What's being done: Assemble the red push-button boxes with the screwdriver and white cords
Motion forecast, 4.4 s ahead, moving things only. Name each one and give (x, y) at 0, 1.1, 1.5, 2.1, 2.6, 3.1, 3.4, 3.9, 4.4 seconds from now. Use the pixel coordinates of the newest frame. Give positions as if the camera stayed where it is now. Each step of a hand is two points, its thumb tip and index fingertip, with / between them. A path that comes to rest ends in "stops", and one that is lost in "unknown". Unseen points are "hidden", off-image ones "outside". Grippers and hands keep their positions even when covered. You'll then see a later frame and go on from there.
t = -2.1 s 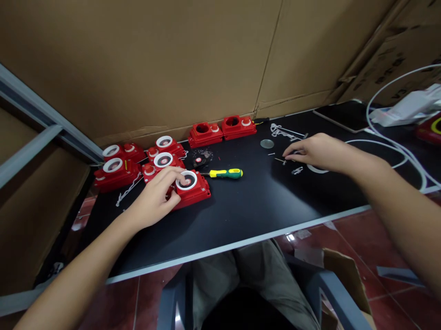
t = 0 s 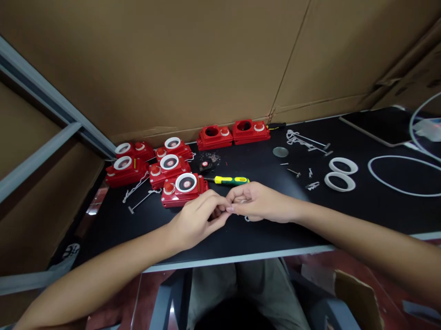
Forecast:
short white cord: (247, 214) (240, 207) (237, 205) (238, 206) (231, 213) stops
left hand: (229, 214)/(231, 211) (227, 214)/(229, 214) (226, 212)/(229, 211) (227, 208)/(221, 206) (225, 205)/(218, 201) (221, 211)/(214, 201) (221, 215)/(216, 202) (221, 212)/(213, 197) (220, 208)/(214, 198)
right hand: (221, 218)/(228, 213) (234, 195)/(222, 188) (232, 204)/(225, 201) (237, 197)/(235, 194) (218, 203)/(217, 197) (223, 211)/(214, 209) (222, 210)/(217, 210) (225, 203)/(226, 205) (225, 208)/(225, 209)

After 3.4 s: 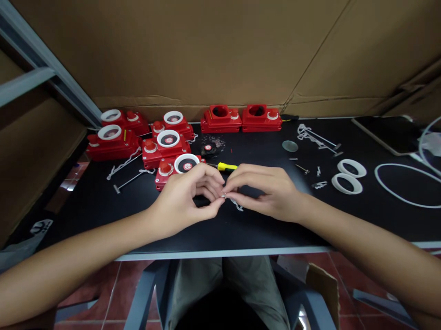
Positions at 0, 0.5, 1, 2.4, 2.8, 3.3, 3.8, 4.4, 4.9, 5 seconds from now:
small silver screw: hidden (226, 191) (226, 191) (227, 192) (227, 193) (229, 198) (229, 200) (227, 206) (229, 205) (231, 205)
left hand: (225, 204)/(221, 189) (225, 201)/(219, 183) (225, 196)/(220, 184) (234, 199)/(220, 187) (234, 204)/(221, 188) (240, 205)/(229, 197) (235, 206)/(228, 204) (227, 207)/(223, 215) (227, 210)/(226, 216) (226, 209)/(229, 215)
right hand: (226, 198)/(222, 198) (232, 191)/(233, 193) (230, 196)/(232, 198) (228, 202)/(229, 198) (230, 202)/(226, 203) (233, 207)/(233, 207) (232, 209)/(231, 208) stops

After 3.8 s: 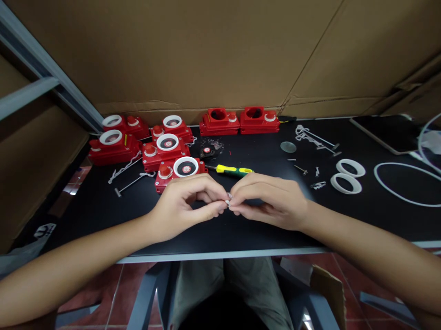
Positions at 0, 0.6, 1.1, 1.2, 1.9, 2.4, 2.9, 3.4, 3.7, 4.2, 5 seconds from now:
green and yellow screwdriver: (229, 170) (229, 170) (229, 170) (229, 170) (229, 170) (229, 170) (229, 170) (270, 155) (262, 174) (258, 173) (255, 174)
short white cord: (229, 202) (225, 205) (227, 204) (229, 204) (230, 215) (229, 219) (226, 206) (223, 199) (221, 195) stops
small silver screw: (227, 202) (225, 208) (227, 207) (229, 207) (229, 214) (228, 219) (220, 196) (211, 179) stops
left hand: (233, 208)/(227, 206) (226, 209)/(222, 216) (225, 212)/(224, 218) (224, 210)/(227, 216) (226, 214)/(227, 215) (223, 216)/(226, 220) (216, 198)/(216, 203) (218, 182)/(205, 185) (221, 179)/(206, 183) (218, 181)/(208, 184) (213, 184)/(215, 178)
right hand: (231, 211)/(229, 210) (227, 213)/(229, 213) (230, 213)/(231, 212) (230, 213)/(232, 211) (231, 224)/(234, 219) (229, 222)/(233, 218) (225, 178)/(221, 167) (263, 161)/(265, 168) (253, 180)/(265, 185) (248, 181)/(259, 188) (246, 183)/(251, 184)

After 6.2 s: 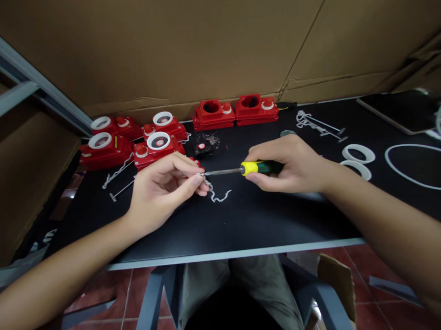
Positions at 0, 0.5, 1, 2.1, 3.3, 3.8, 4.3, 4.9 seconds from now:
red push-button box with white ring: (196, 163) (196, 163) (196, 163) (183, 176) (188, 177) stops
green and yellow screwdriver: (254, 168) (252, 166) (250, 170) (258, 166) (252, 172) (251, 174) (248, 175) (246, 175)
small silver screw: (203, 174) (204, 171) (203, 171) (215, 177) (213, 185) stops
left hand: (211, 180)/(203, 180) (212, 176)/(199, 179) (208, 177)/(203, 179) (193, 191)/(196, 159) (196, 195)/(200, 158) (195, 194)/(199, 159) stops
right hand: (244, 178)/(250, 179) (241, 179)/(246, 178) (241, 180)/(246, 182) (249, 177)/(257, 179) (246, 183)/(251, 184) (244, 185)/(248, 185) (246, 183)/(244, 175) (238, 177)/(234, 179)

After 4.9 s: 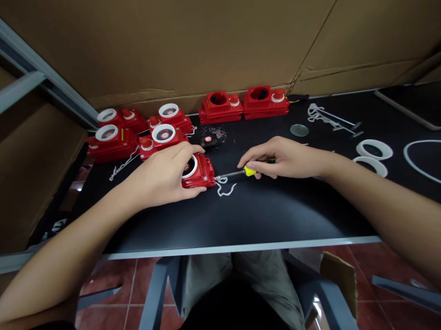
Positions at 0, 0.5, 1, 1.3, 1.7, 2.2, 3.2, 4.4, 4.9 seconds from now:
right hand: (245, 171)/(240, 173) (247, 183)/(248, 170) (246, 183)/(249, 173) (245, 181)/(247, 175) (247, 183)/(245, 171) (246, 182)/(244, 171) (246, 181)/(245, 171) (247, 184)/(243, 172) (246, 176)/(241, 170)

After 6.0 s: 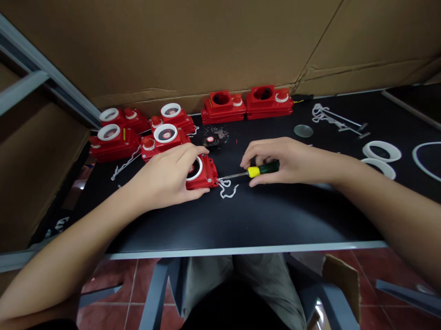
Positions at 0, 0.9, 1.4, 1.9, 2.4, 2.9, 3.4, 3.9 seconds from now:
right hand: (249, 185)/(244, 171) (248, 185)/(244, 173) (249, 183)/(240, 168) (247, 185)/(241, 172) (249, 180)/(241, 169) (248, 183)/(240, 173) (247, 175)/(239, 172) (248, 182)/(239, 172)

